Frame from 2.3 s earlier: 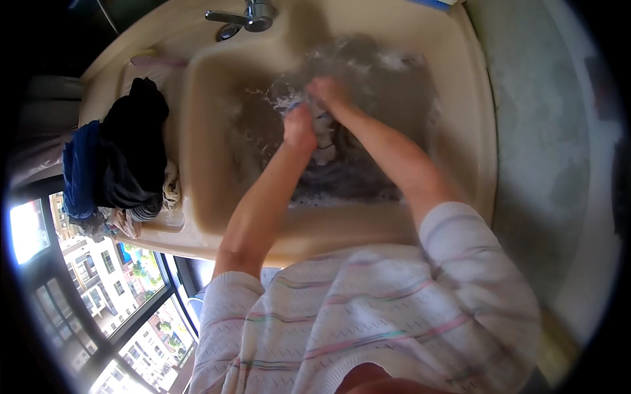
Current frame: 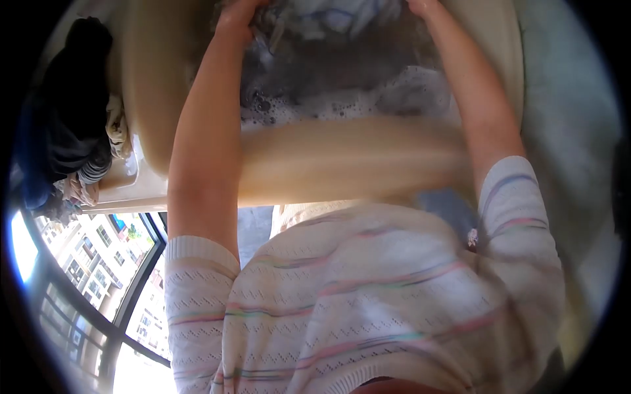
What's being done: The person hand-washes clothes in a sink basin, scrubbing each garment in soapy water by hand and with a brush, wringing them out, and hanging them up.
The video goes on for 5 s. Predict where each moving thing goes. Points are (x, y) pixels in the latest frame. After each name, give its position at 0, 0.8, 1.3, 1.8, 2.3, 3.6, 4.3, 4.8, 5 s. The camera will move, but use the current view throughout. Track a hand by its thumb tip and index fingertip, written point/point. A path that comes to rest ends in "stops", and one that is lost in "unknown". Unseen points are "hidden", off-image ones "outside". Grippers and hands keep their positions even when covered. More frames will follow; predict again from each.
white towel with blue stripes: hidden outside outside (316, 34) outside outside (313, 1) (313, 8) outside

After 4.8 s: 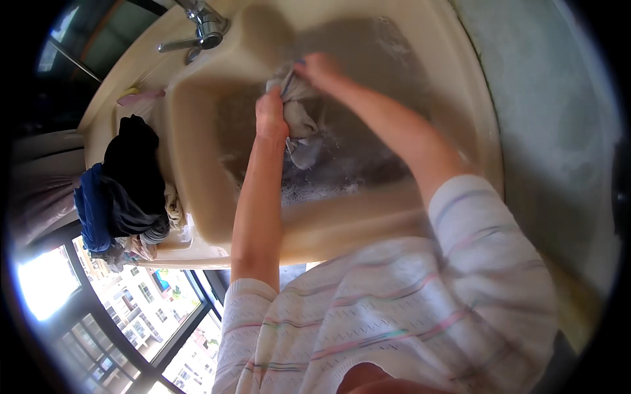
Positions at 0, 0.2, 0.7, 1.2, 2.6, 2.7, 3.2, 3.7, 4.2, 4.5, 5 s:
white towel with blue stripes: (299, 110) (298, 93) (293, 95) (312, 71) (313, 67) (313, 67) (283, 103) (293, 96) (296, 95) (315, 66) (302, 95)
blue and white scrub brush: hidden hidden hidden hidden hidden hidden (284, 73) (361, 44) (365, 53) (280, 109) (363, 44)
left hand: (275, 84)/(282, 84) (256, 94)/(241, 94) (265, 89)/(281, 86) (269, 106)/(254, 95) unknown
right hand: (288, 73)/(299, 72) (344, 47)/(356, 41) (310, 84)/(316, 78) (350, 28)/(363, 34) unknown

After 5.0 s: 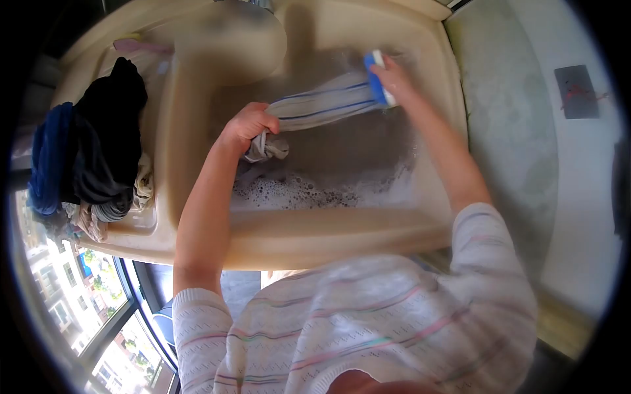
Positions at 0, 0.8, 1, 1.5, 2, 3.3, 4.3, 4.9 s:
white towel with blue stripes: (320, 105) (340, 93) (311, 106) (329, 89) (337, 81) (291, 110) (321, 110) (309, 110)
blue and white scrub brush: (380, 79) (283, 108) (347, 94) (302, 102) (282, 108) (429, 20) stops
left hand: (278, 127)/(283, 118) (275, 130)/(277, 123) (271, 124)/(280, 113) (267, 128)/(273, 119) (273, 130)/(276, 121) (245, 131)/(253, 115) (267, 119)/(267, 101) (270, 138)/(260, 117)
right hand: (360, 69)/(364, 60) (292, 117)/(300, 85) (349, 102)/(351, 78) (315, 114)/(313, 88) (292, 110)/(303, 78) (340, 90)/(325, 58) (367, 93)/(371, 75) (343, 115)/(337, 103)

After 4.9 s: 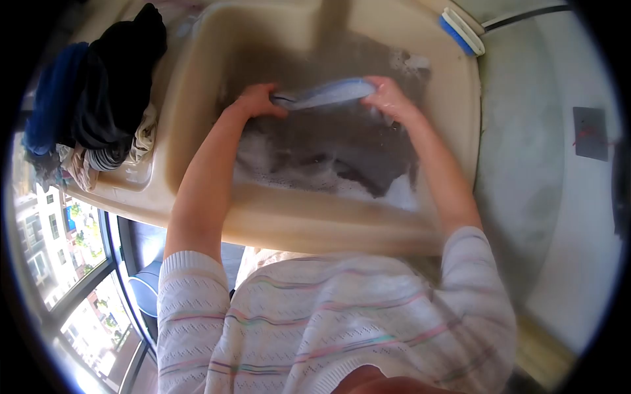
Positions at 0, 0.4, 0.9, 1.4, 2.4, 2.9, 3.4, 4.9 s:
white towel with blue stripes: (327, 94) (379, 70) (343, 101) (381, 102) (361, 79) (372, 96) (380, 135) (367, 144)
left hand: (283, 113)/(276, 91) (296, 112)/(298, 102) (298, 110)/(298, 102) (335, 63)/(370, 80) (341, 57)/(365, 48) (389, 113)/(378, 102) (370, 152)/(368, 129) (405, 173)/(405, 166)
right hand: (362, 104)/(357, 92) (429, 63)/(423, 44) (365, 105)/(365, 95) (406, 134)/(385, 103) (396, 68)/(363, 46) (362, 63)/(360, 65) (383, 108)/(375, 108) (333, 149)/(338, 148)

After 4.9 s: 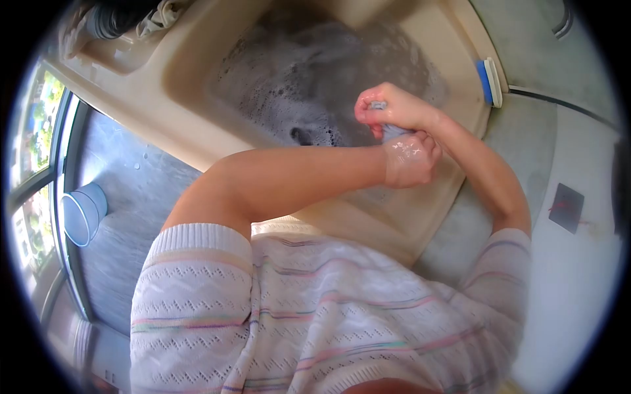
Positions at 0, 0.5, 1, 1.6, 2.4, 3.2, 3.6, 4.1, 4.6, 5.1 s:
white towel with blue stripes: (392, 130) (366, 125) (372, 117) (394, 80) (80, 260) (102, 218) (119, 218) (95, 231) (82, 237) (49, 255)
left hand: (412, 172)/(415, 166) (397, 155)/(398, 153) (405, 151)/(418, 148) (402, 16)/(391, 18) (56, 251)/(63, 236) (68, 229)/(65, 210) (85, 229)/(83, 223) (79, 254)/(72, 247) (66, 271)/(59, 264) (50, 288)/(42, 284)
right hand: (363, 120)/(366, 121) (334, 116)/(337, 119) (348, 105)/(349, 104) (453, 115)/(452, 78) (91, 256)/(78, 230) (93, 143)/(93, 151) (124, 169)/(130, 174) (106, 200)/(103, 189) (54, 183)/(54, 176) unknown

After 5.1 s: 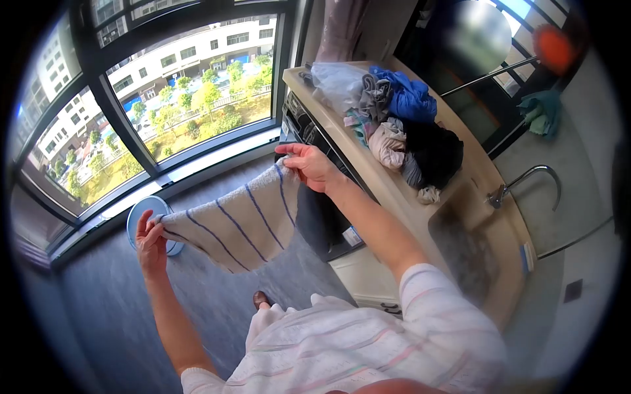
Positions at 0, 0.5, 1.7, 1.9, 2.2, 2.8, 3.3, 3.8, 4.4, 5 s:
white towel with blue stripes: (237, 222) (203, 147) (236, 44) (267, 25) (336, 37) (375, 32) (393, 75) (420, 64) (450, 25) (467, 11)
left hand: (160, 226)/(151, 210) (143, 150)/(141, 143) (214, 31)/(215, 35) (246, 12)/(249, 14) (318, 29)/(325, 20) outside (372, 40)/(377, 41) (366, 69)/(375, 68) stops
right hand: (285, 162)/(277, 150) (256, 111)/(252, 106) (281, 31)/(286, 36) (320, 12)/(322, 16) (366, 43)/(363, 46) (386, 67)/(383, 72) (405, 69)/(403, 74) (430, 55)/(428, 60) (464, 8)/(466, 17) outside

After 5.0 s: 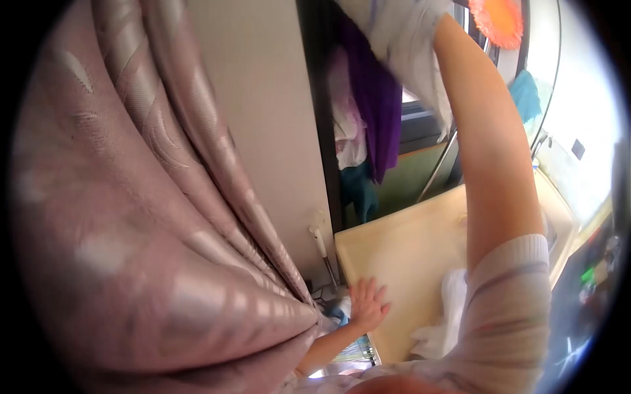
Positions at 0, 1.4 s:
white towel with blue stripes: (404, 44) (380, 66)
right hand: outside (428, 3)/(413, 21)

